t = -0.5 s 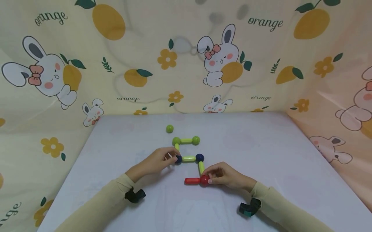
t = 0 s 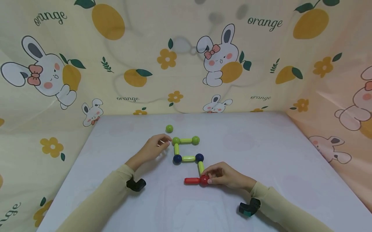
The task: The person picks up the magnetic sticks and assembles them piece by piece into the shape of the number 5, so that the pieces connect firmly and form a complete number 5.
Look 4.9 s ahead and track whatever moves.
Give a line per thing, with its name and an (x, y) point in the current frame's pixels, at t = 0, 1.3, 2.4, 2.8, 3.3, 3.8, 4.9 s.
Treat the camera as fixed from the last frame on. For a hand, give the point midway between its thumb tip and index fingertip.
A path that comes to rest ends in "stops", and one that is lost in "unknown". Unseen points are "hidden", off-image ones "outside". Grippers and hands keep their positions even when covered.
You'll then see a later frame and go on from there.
green magnetic ball: (169, 129) (169, 129) (169, 130) (164, 133) (159, 135) (157, 136) (164, 147)
left hand: (174, 142) (167, 126) (173, 130) (168, 133) (163, 135) (161, 136) (169, 147)

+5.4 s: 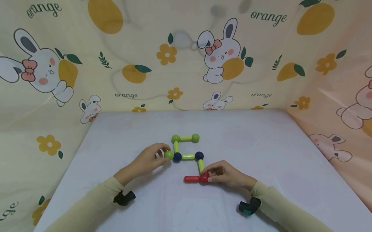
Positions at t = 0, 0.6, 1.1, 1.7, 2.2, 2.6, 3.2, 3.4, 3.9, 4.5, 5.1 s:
green magnetic ball: (169, 155) (174, 165) (176, 171) (177, 176) (178, 176) stops
left hand: (173, 154) (178, 164) (182, 171) (183, 176) (183, 176) (184, 177) (184, 177) (185, 177) (184, 177) (183, 168) (181, 156)
right hand: (208, 176) (208, 176) (207, 176) (208, 176) (208, 176) (207, 176) (208, 176) (208, 176) (208, 176) (208, 166) (207, 153)

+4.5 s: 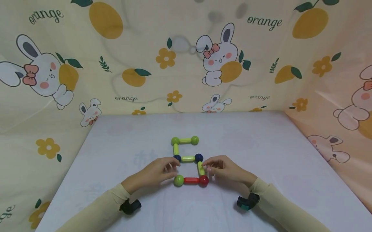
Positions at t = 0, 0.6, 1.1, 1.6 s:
left hand: (182, 170) (181, 158) (179, 146) (176, 137)
right hand: (208, 168) (206, 155) (205, 145) (203, 136)

